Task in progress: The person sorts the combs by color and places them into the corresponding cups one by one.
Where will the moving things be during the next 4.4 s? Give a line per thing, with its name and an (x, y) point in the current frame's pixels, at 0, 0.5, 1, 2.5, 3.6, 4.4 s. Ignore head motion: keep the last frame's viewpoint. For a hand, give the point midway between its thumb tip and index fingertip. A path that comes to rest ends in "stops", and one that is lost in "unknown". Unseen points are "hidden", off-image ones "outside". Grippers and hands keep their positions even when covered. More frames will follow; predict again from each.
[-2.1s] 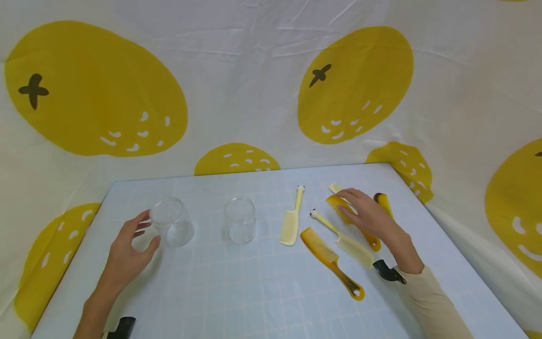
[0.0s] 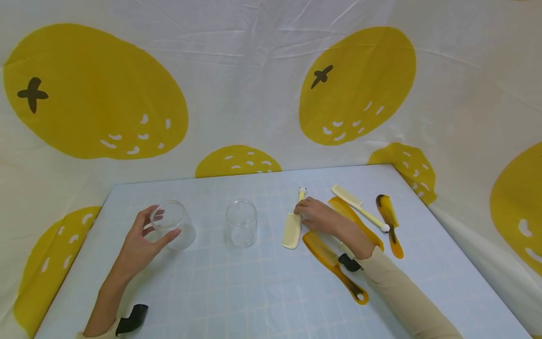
cream panda-handle comb: (294, 220) (294, 219) (293, 220) (289, 219) (271, 219) (241, 227)
right hand: (299, 220) (295, 215) (293, 216) (292, 220) (274, 227) (248, 238)

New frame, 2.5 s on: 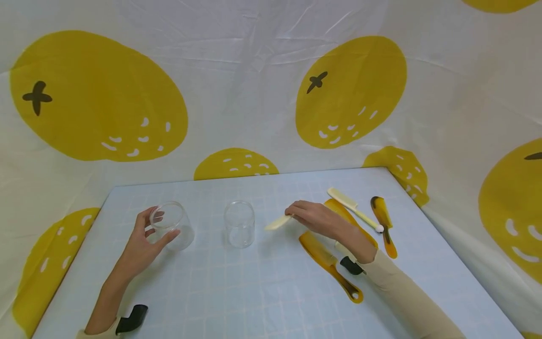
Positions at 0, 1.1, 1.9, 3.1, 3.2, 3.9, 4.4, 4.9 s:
cream panda-handle comb: (285, 219) (268, 218) (240, 225) (200, 200) (197, 197) (180, 201) (162, 211) (162, 212)
right hand: (289, 220) (271, 226) (246, 236) (200, 212) (196, 209) (171, 210) (162, 220) (162, 220)

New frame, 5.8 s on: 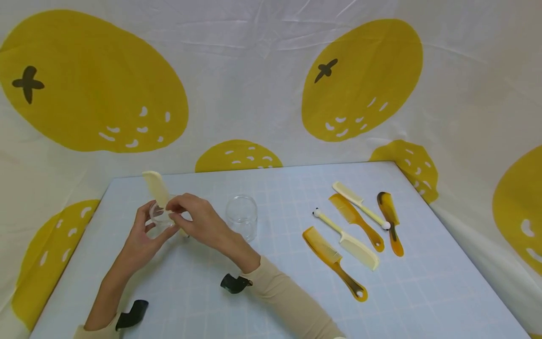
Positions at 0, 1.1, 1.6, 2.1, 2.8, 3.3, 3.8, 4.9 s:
right hand: (164, 216) (198, 217) (230, 214) (261, 213) (297, 213) (322, 213) (334, 217) (332, 228)

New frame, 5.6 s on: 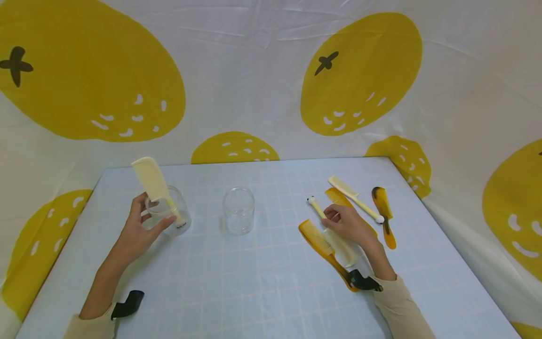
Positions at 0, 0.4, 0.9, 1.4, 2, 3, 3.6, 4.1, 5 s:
cream panda-handle comb: (331, 234) (326, 236) (328, 239) (325, 241) (314, 239) (310, 237) (308, 233) (308, 221) (296, 209)
right hand: (323, 221) (321, 221) (322, 224) (319, 223) (315, 220) (312, 227) (311, 223) (307, 214) (289, 204)

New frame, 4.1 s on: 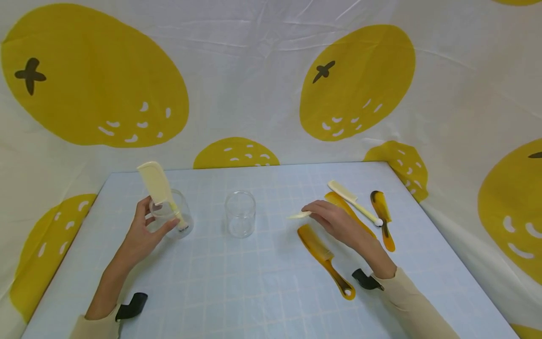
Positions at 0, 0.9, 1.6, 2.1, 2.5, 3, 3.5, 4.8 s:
cream panda-handle comb: (305, 214) (289, 198) (275, 193) (253, 194) (236, 190) (218, 185) (202, 179) (169, 197)
right hand: (306, 217) (289, 207) (274, 202) (252, 204) (235, 198) (213, 189) (197, 183) (167, 204)

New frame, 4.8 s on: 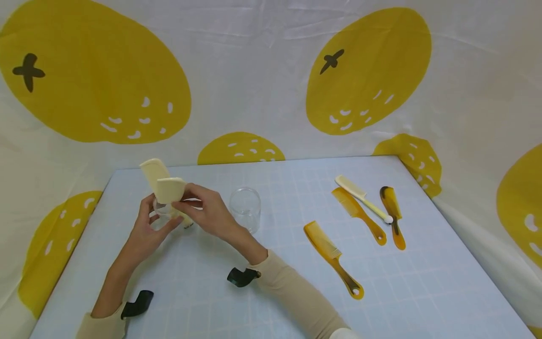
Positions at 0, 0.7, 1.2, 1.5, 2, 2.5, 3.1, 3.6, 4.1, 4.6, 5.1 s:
right hand: (170, 202) (172, 201) (184, 194) (192, 193) (217, 188) (242, 185) (272, 183) (293, 180) (320, 169) (342, 169) (352, 176)

